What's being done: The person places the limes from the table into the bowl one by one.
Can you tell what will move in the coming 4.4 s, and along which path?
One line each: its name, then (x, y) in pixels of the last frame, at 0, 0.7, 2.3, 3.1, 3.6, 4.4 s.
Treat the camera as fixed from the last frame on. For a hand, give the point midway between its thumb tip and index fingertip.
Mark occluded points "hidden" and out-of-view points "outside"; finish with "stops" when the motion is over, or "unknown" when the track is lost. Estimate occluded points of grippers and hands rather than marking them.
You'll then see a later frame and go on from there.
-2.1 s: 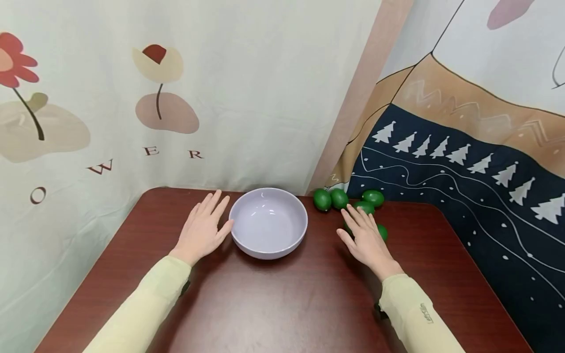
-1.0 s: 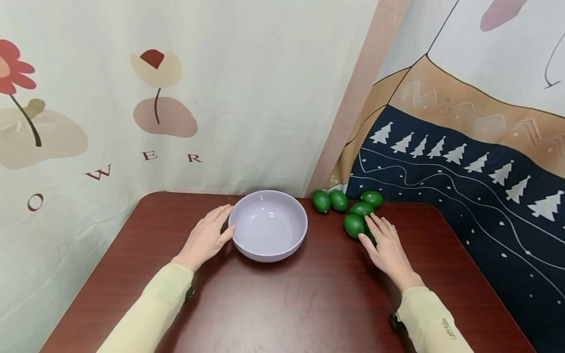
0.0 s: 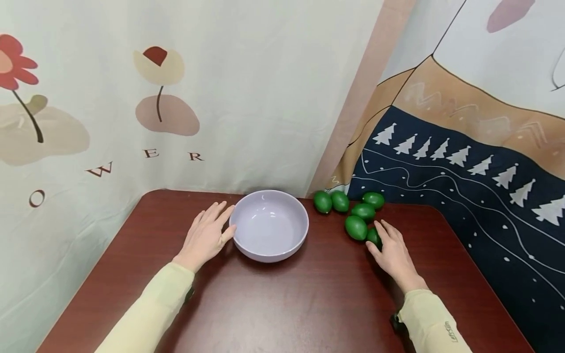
dark green lime: (375, 236) (375, 236) (378, 237) (371, 228) (359, 226) (347, 224)
right hand: (365, 232) (367, 233) (370, 235) (363, 225) (350, 222) (337, 221)

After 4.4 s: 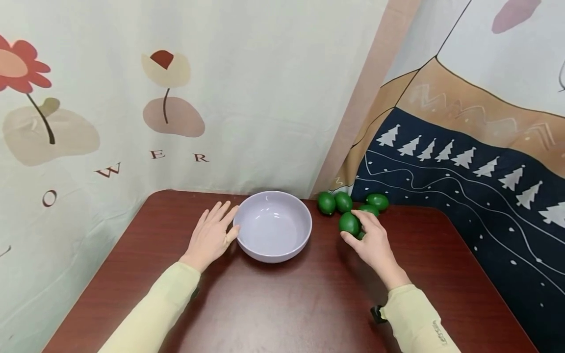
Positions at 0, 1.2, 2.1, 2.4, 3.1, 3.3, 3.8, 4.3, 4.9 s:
dark green lime: (350, 225) (323, 221) (309, 221) (305, 221) (295, 227) (292, 229) (288, 232) (288, 236) (287, 240)
right hand: (340, 222) (312, 219) (297, 220) (294, 221) (282, 226) (280, 228) (274, 233) (274, 235) (274, 240)

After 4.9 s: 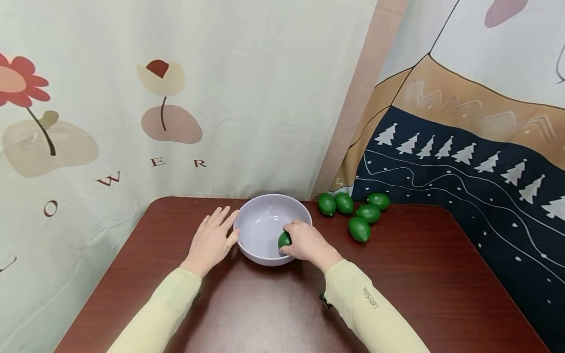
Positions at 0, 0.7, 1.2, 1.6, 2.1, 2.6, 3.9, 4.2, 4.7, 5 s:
right hand: (274, 243) (273, 237) (281, 230) (294, 223) (312, 218) (329, 214) (354, 217) (353, 219) (353, 223) (353, 224)

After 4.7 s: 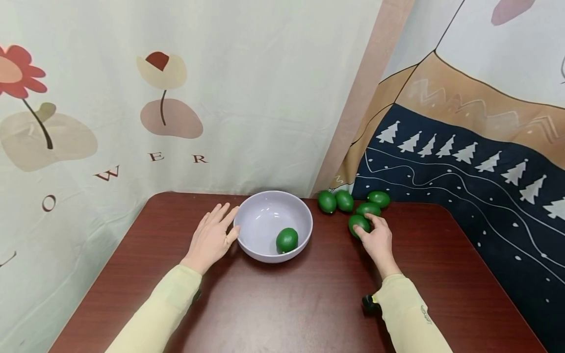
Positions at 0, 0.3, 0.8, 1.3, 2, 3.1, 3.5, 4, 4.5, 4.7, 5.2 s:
green lime: (359, 227) (359, 227) (360, 226) (358, 226) (348, 221) (334, 216) (329, 215) (323, 214) (319, 214) (317, 215) (311, 217)
right hand: (353, 221) (353, 222) (354, 223) (352, 223) (342, 217) (328, 212) (322, 212) (317, 212) (313, 212) (311, 212) (305, 214)

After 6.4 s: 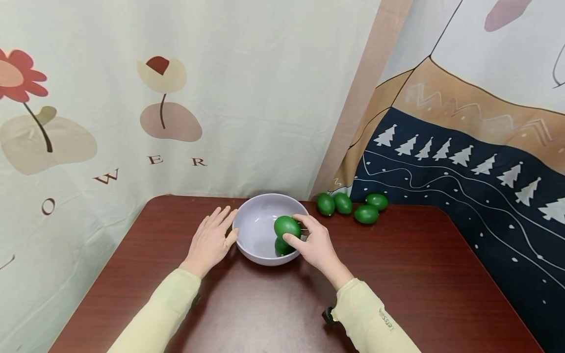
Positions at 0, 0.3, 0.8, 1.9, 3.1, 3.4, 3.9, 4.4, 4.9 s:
green lime: (287, 228) (283, 232) (276, 237) (262, 242) (258, 246) (259, 246) (261, 246) (264, 245) (271, 240)
right hand: (279, 227) (274, 230) (266, 235) (252, 239) (247, 245) (247, 245) (249, 242) (255, 239) (263, 235)

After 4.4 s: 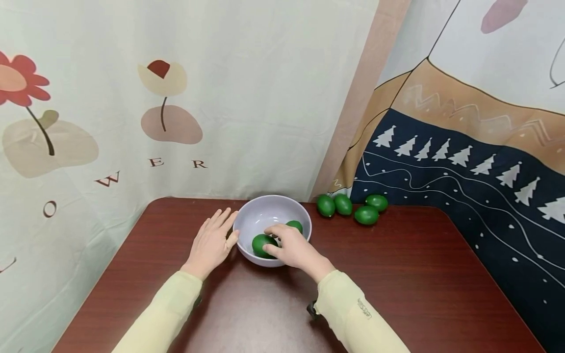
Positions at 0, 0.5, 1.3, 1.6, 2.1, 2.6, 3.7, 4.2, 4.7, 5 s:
right hand: (255, 241) (263, 236) (288, 223) (297, 217) (312, 212) (329, 211) (352, 210) (360, 211) (365, 213) (366, 214)

